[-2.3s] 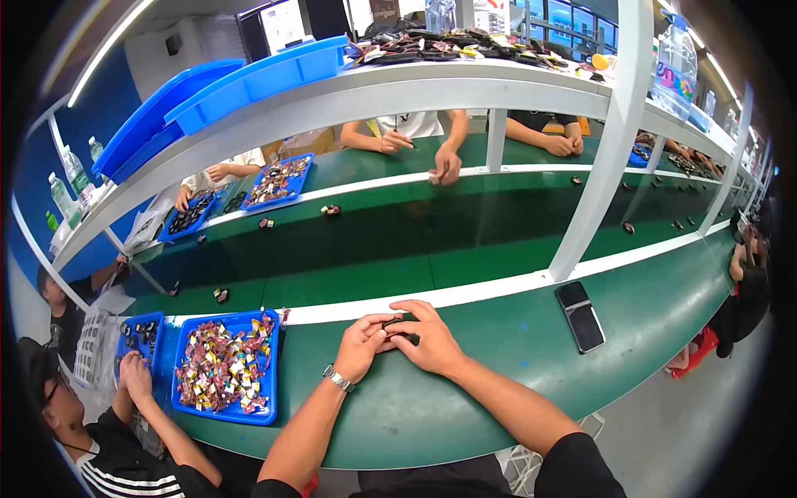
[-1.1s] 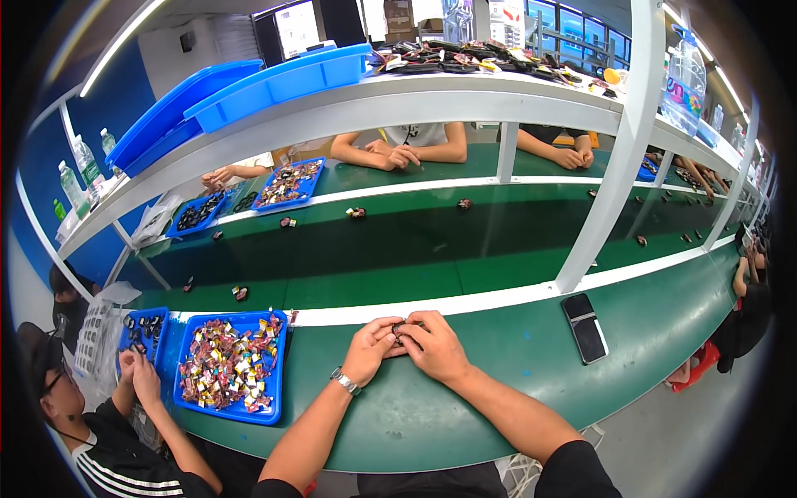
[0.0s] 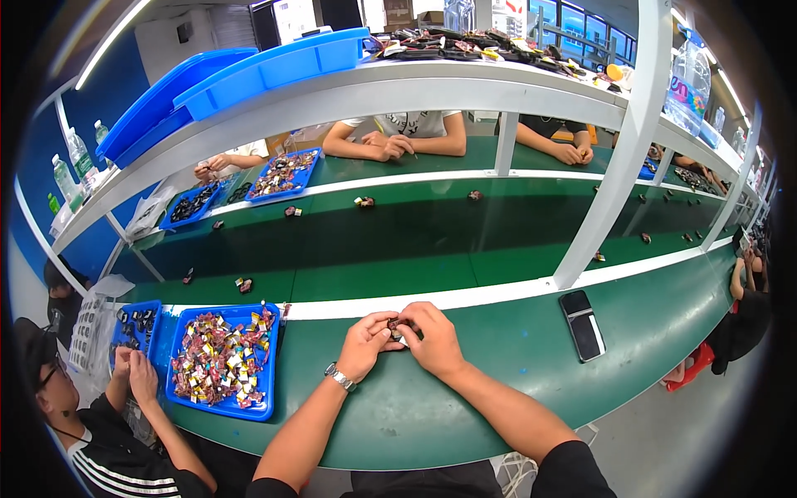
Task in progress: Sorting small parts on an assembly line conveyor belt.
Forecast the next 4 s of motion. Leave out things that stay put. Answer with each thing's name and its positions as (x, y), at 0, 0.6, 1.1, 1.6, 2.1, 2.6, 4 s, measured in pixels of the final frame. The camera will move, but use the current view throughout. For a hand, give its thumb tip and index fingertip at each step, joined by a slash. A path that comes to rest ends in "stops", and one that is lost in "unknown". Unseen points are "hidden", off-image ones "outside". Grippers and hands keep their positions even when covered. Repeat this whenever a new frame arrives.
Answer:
small black housing with red circuit board: (396, 330) (452, 278) (470, 263) stops
small black housing with red circuit board: (244, 285) (244, 285) (244, 285) (252, 288) (304, 278) (378, 360) (373, 325)
left hand: (389, 329)/(396, 315) (381, 318)/(383, 316) (400, 332)/(400, 331) (410, 335)/(401, 338) (397, 330)/(398, 327) (402, 336)/(407, 320) (376, 320)/(382, 307)
right hand: (401, 326)/(402, 317) (450, 269)/(457, 264) (355, 263)/(359, 251) (273, 281)/(279, 274) (354, 262)/(352, 257) (416, 326)/(414, 312) (395, 330)/(386, 316)

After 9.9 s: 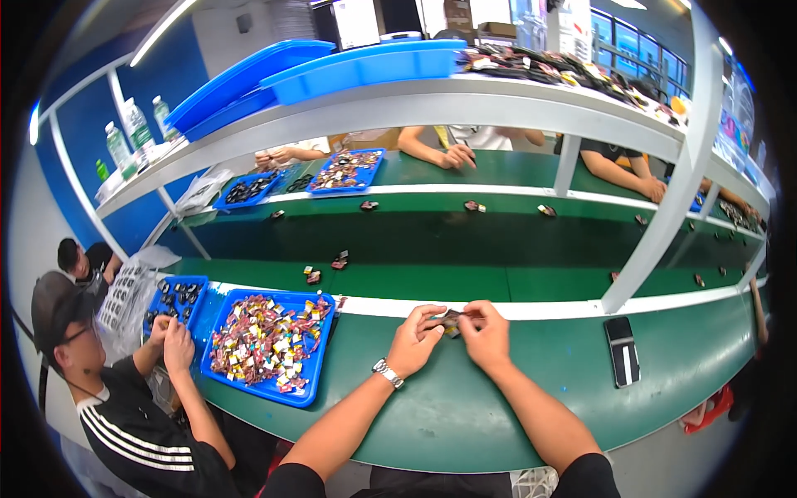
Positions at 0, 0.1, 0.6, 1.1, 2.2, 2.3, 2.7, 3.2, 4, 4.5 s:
small black housing with red circuit board: (450, 322) (476, 308) (476, 247) (521, 278) stops
small black housing with red circuit board: (340, 260) (340, 260) (340, 260) (350, 264) (432, 311) (432, 311) (434, 313) (435, 316) stops
left hand: (440, 328)/(440, 313) (435, 327)/(434, 320) (452, 334)/(437, 344) (458, 340)/(456, 336) (423, 315)/(428, 299) (423, 315)/(430, 300) (427, 319)/(434, 305) (432, 326)/(438, 309) (424, 320)/(433, 310) (425, 322)/(434, 312)
right hand: (461, 316)/(466, 309) (484, 301)/(488, 297) (475, 254)/(477, 248) (367, 266)/(356, 259) (444, 320)/(445, 303) (444, 325)/(436, 307) (441, 329)/(439, 320) (441, 329)/(441, 325) (436, 330)/(432, 322) (431, 331)/(428, 323)

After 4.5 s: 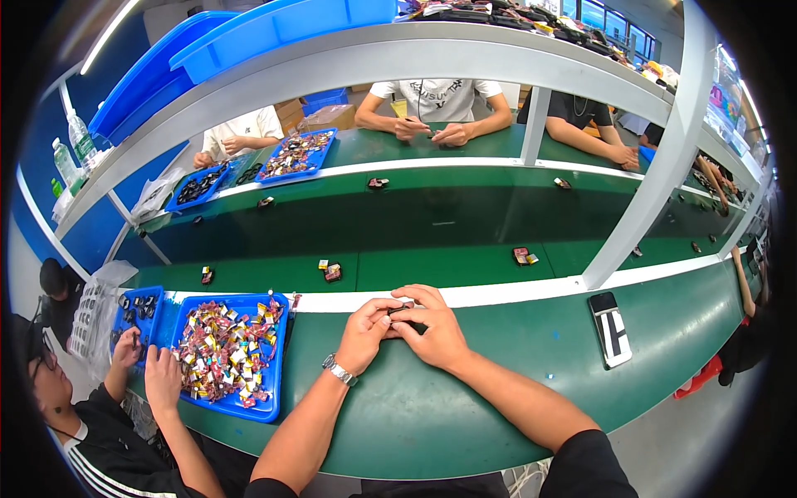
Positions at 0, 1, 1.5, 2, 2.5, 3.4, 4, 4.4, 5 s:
small black housing with red circuit board: (402, 312) (395, 316) (392, 317) (401, 318) (424, 301) (472, 265) stops
small black housing with red circuit board: (331, 271) (331, 271) (331, 271) (331, 271) (331, 271) (389, 347) (399, 339) stops
right hand: (397, 325)/(393, 316) (402, 318)/(402, 309) (403, 316)/(401, 308) (406, 308)/(407, 297) (428, 249)/(443, 229) (414, 337)/(404, 312) (416, 332)/(411, 323) (413, 327)/(411, 323) (404, 331)/(403, 325)

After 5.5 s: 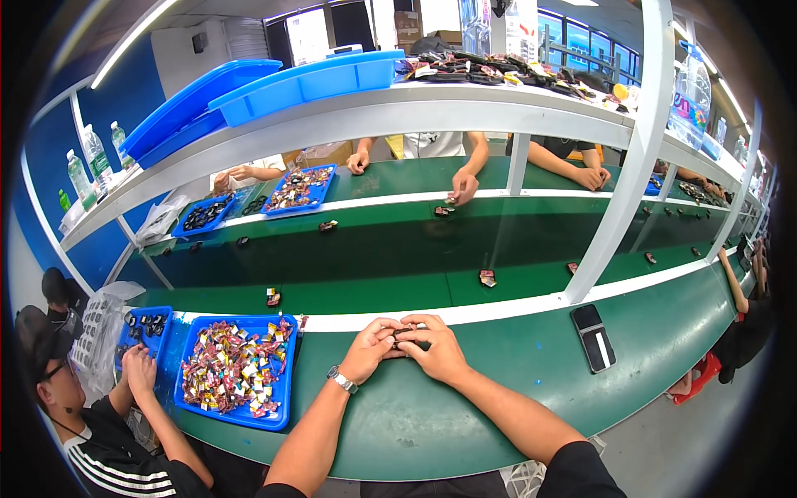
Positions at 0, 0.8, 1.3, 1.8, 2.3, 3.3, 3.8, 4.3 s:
small black housing with red circuit board: (405, 336) (402, 334) (398, 335) (397, 335) (398, 333) (405, 334) (442, 306) (472, 283)
small black housing with red circuit board: (273, 298) (273, 298) (273, 298) (273, 298) (273, 298) (273, 298) (273, 298) (301, 298)
right hand: (404, 346)/(399, 337) (400, 345)/(395, 335) (402, 340)/(399, 332) (402, 339)/(403, 331) (404, 337)/(404, 331) (412, 328)/(412, 321) (422, 265)/(427, 253) (327, 303)/(340, 281)

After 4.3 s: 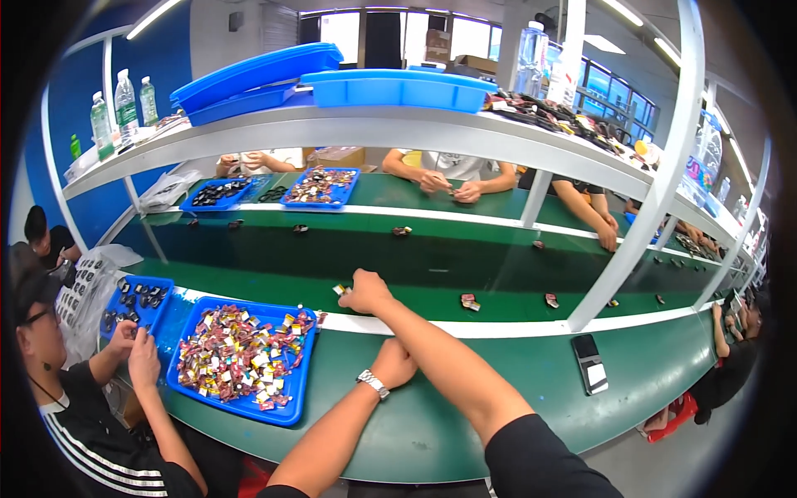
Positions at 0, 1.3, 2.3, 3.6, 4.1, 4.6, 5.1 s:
small black housing with red circuit board: (345, 293) (500, 338) (497, 338) (525, 336) (540, 327) (538, 328) (525, 330)
right hand: (344, 302)/(358, 283) (434, 351)/(433, 340) (432, 355)/(433, 349) (428, 355)/(425, 347) (429, 355)/(427, 345) (425, 355)/(422, 346) (431, 350)/(432, 343)

